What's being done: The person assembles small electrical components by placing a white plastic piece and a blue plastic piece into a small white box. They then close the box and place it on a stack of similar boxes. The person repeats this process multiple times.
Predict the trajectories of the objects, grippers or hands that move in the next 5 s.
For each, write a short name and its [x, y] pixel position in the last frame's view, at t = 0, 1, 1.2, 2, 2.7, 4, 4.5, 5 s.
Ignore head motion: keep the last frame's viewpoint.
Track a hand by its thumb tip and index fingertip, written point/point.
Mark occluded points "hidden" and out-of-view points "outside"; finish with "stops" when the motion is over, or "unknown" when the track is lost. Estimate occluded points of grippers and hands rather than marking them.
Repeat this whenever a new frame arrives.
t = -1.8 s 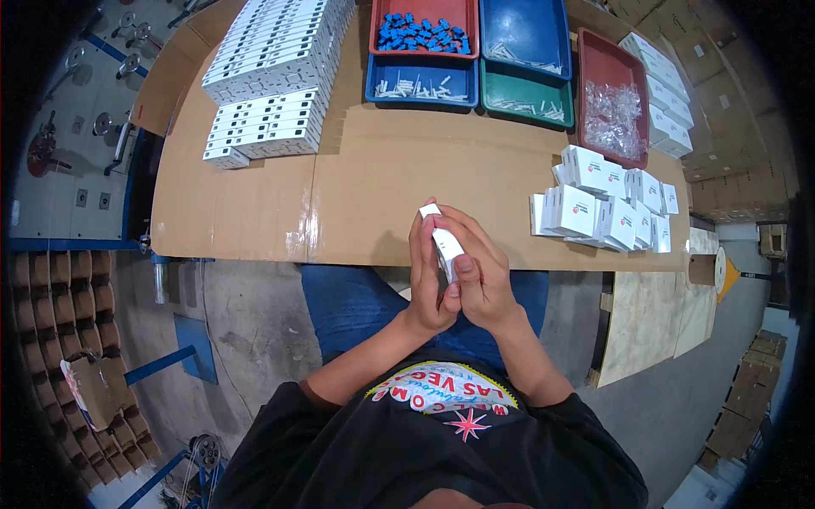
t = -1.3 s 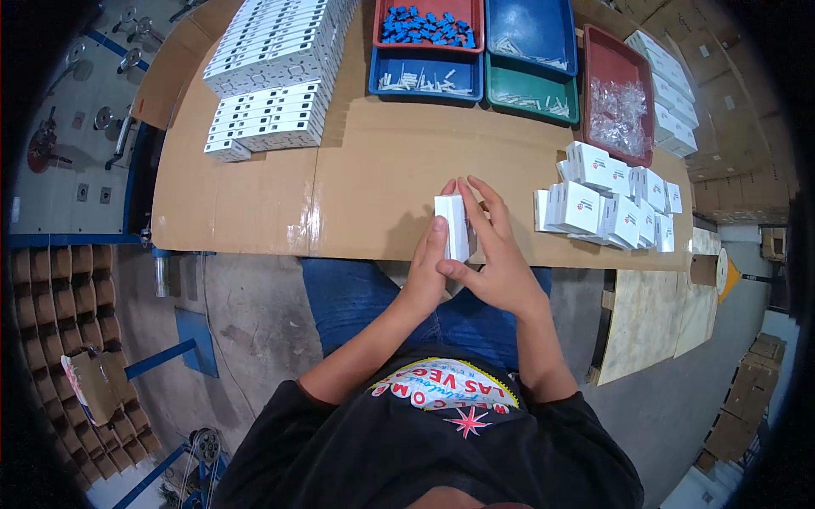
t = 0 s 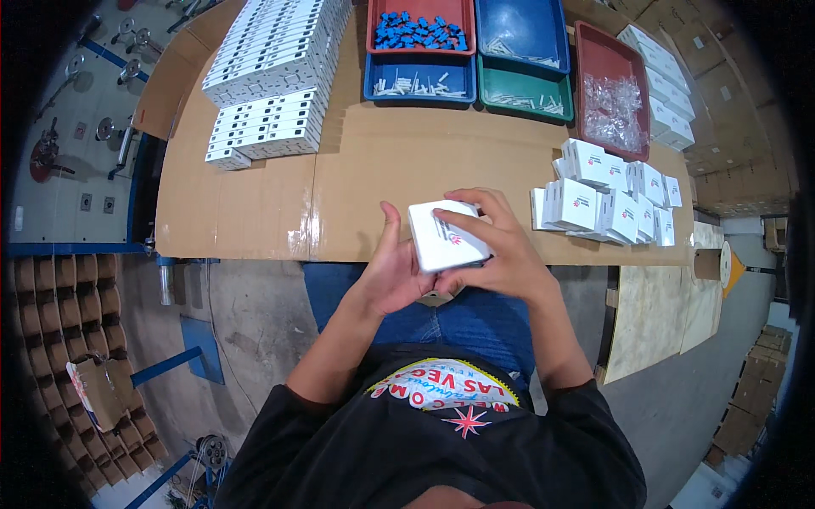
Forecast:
left hand: [393, 206]/[457, 223] [412, 204]/[448, 211] [422, 214]/[456, 214] [435, 228]/[467, 223] [398, 204]/[458, 214] [412, 214]/[458, 215] [456, 284]/[408, 198] [439, 290]/[420, 207]
right hand: [446, 284]/[439, 214] [431, 270]/[431, 213] [431, 259]/[430, 204] [450, 265]/[439, 216] [440, 297]/[439, 210] [442, 276]/[440, 209] [439, 309]/[426, 212] [447, 283]/[430, 223]

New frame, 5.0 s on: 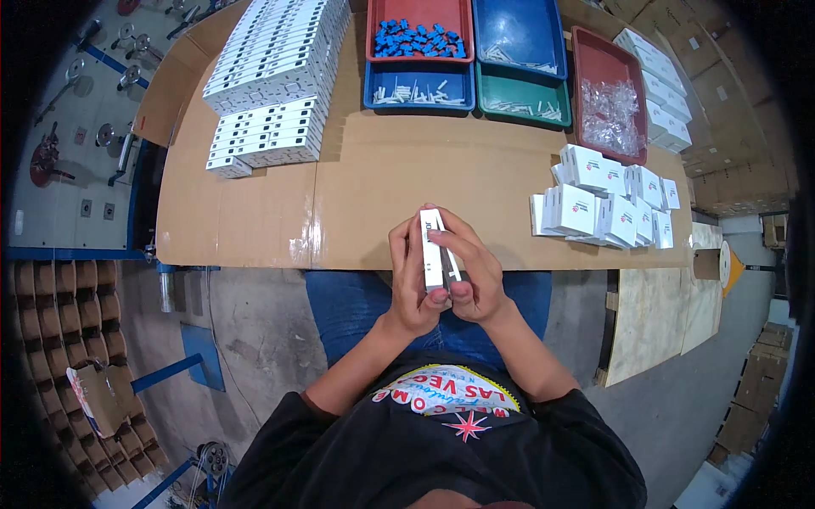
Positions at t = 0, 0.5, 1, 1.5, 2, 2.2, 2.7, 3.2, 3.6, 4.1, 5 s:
white square plastic box base: [432, 249] [430, 239] [428, 248] [431, 254] [434, 257] [419, 244] [434, 251] [436, 240] [428, 204] [416, 190] [416, 190]
white square box lid with logo: [450, 252] [447, 246] [442, 244] [445, 248] [448, 247] [436, 241] [448, 250] [506, 208] [486, 186] stops
left hand: [442, 297]/[422, 215] [434, 267]/[425, 211] [400, 219]/[445, 221] [412, 224]/[452, 227] [413, 225]/[452, 226] [405, 225]/[431, 208] [424, 234]/[449, 228] [414, 221]/[442, 214] [428, 227]/[400, 178] [413, 219]/[389, 171] [402, 213]/[381, 176]
right hand: [450, 290]/[432, 230] [453, 254]/[437, 220] [430, 292]/[427, 218] [440, 280]/[436, 223] [443, 271]/[439, 222] [443, 283]/[440, 214] [428, 288]/[433, 226] [532, 198]/[501, 170] [475, 221]/[491, 201] [476, 232]/[478, 210] [624, 133]/[620, 126]

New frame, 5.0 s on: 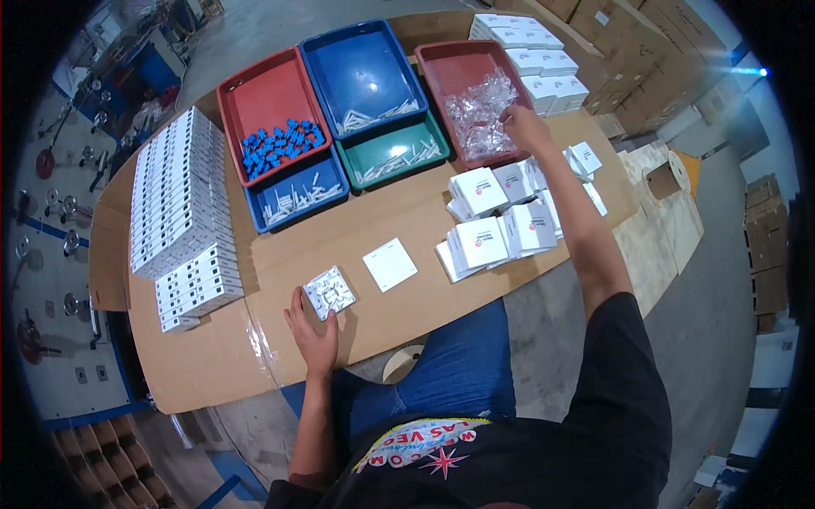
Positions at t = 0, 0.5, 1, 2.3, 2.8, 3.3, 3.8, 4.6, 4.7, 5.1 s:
small clear plastic bag: hidden hidden [449, 110] [392, 310] [387, 320] [393, 326] [394, 335] [356, 331] stops
left hand: [330, 312]/[298, 289] [329, 316]/[298, 293] [330, 317]/[298, 294] [388, 314]/[380, 304] [382, 321]/[381, 304] [382, 323]/[402, 330] [388, 331]/[404, 333] [364, 329]/[353, 321] stops
right hand: [508, 125]/[503, 120] [465, 118]/[463, 110] [454, 118]/[451, 113] [398, 303]/[397, 302] [407, 327]/[397, 320] [403, 329]/[399, 323] [401, 336]/[393, 332] [417, 127]/[414, 120] [419, 111]/[417, 103] [411, 111]/[410, 108]

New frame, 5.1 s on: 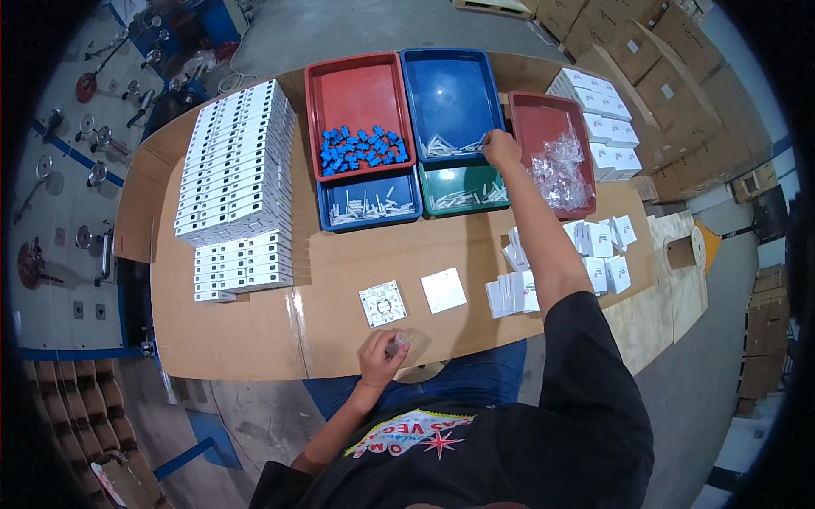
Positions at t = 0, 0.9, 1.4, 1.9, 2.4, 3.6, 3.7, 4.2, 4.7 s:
small clear plastic bag: [397, 342] [404, 318] [413, 327] [402, 330] [378, 353] [374, 344] [372, 339] [385, 316] [387, 316]
small white plastic stick: hidden [457, 270] [411, 328] hidden hidden hidden hidden hidden hidden
small white plastic piece: hidden hidden hidden hidden hidden [400, 187] [400, 191] [390, 302] hidden
left hand: [407, 344]/[396, 335] [418, 325]/[402, 304] [426, 333]/[415, 306] [412, 336]/[400, 314] [390, 353]/[376, 338] [386, 344]/[373, 326] [386, 339]/[371, 320] [399, 322]/[381, 300] [400, 320]/[385, 299]
right hand: [486, 145]/[484, 141] [467, 266]/[468, 255] [426, 327]/[424, 321] [414, 300]/[411, 298] [402, 196]/[404, 194] [398, 187]/[402, 181] [399, 188]/[402, 182] [394, 303]/[391, 299] [396, 307]/[395, 305]

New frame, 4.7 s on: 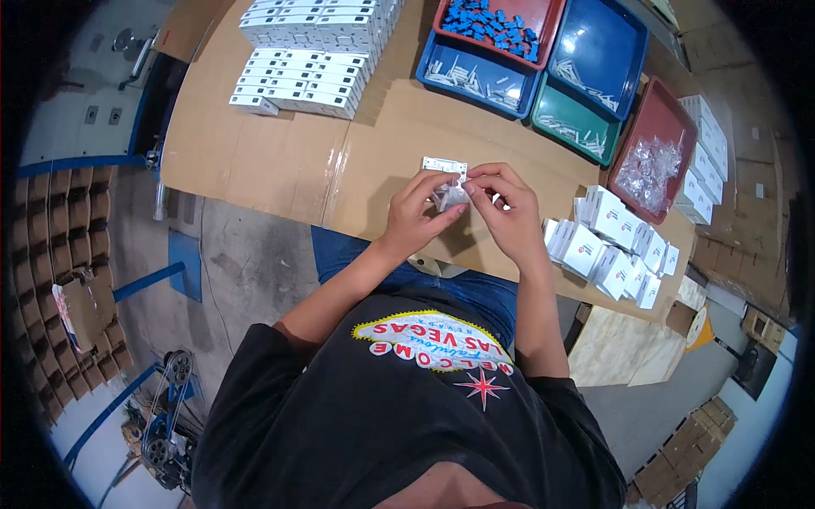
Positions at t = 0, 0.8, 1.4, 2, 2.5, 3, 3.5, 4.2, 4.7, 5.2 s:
small clear plastic bag: [451, 196] [427, 222] [431, 221] [440, 218] [437, 217] stops
small thin translucent sleeve: hidden hidden [578, 142] [451, 212] hidden hidden hidden hidden hidden hidden
left hand: [460, 206]/[457, 177] [434, 229]/[431, 213] [439, 227]/[433, 208] [450, 227]/[443, 206] [446, 228]/[442, 206] [439, 227]/[433, 209] stops
right hand: [469, 191]/[467, 188] [577, 137]/[580, 133] [571, 139]/[574, 130] [454, 216]/[457, 211] [455, 213]/[452, 213] [591, 119]/[589, 118] [591, 89]/[597, 91] [592, 84]/[601, 81] [594, 80]/[597, 75] [593, 84]/[595, 83]

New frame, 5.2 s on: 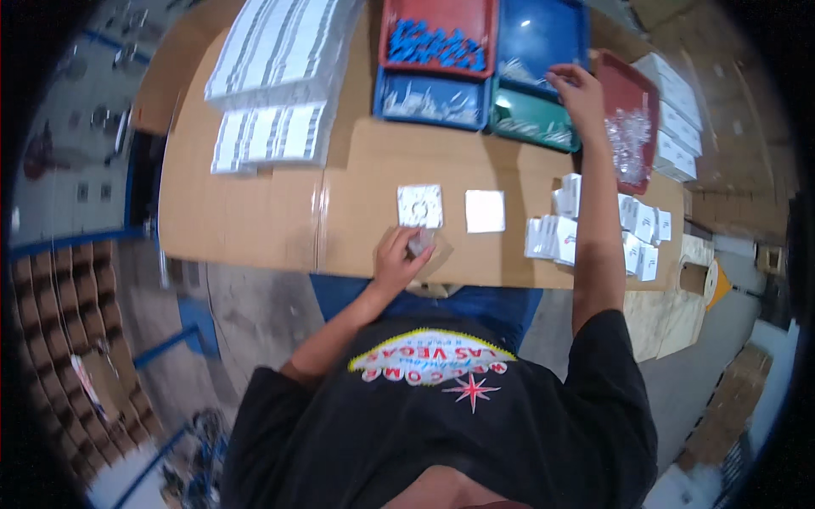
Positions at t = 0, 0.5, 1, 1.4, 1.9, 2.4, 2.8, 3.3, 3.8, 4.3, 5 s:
small clear plastic bag: [420, 242] [426, 241] [425, 242] [428, 237] [423, 241] [424, 243] [424, 243] [430, 241] [427, 238] [438, 243] [437, 227]
small white plastic stick: [560, 78] [436, 233] hidden hidden hidden hidden hidden hidden hidden hidden hidden
small white plastic piece: hidden hidden hidden hidden hidden hidden [468, 98] [448, 234] hidden hidden hidden
left hand: [430, 246]/[418, 231] [435, 249]/[425, 229] [437, 251]/[426, 228] [437, 250]/[428, 222] [434, 245]/[424, 226] [434, 248]/[425, 230] [433, 248]/[424, 230] [438, 249]/[428, 229] [434, 249]/[429, 225] [435, 238]/[438, 230] [430, 222]/[435, 216]
right hand: [545, 77]/[547, 75] [441, 236]/[444, 231] [439, 238]/[438, 235] [441, 238]/[438, 233] [454, 153]/[455, 149] [445, 111]/[446, 106] [451, 101]/[459, 97] [455, 233]/[459, 228] [434, 242]/[438, 235] [447, 242]/[445, 236] [454, 224]/[452, 219]

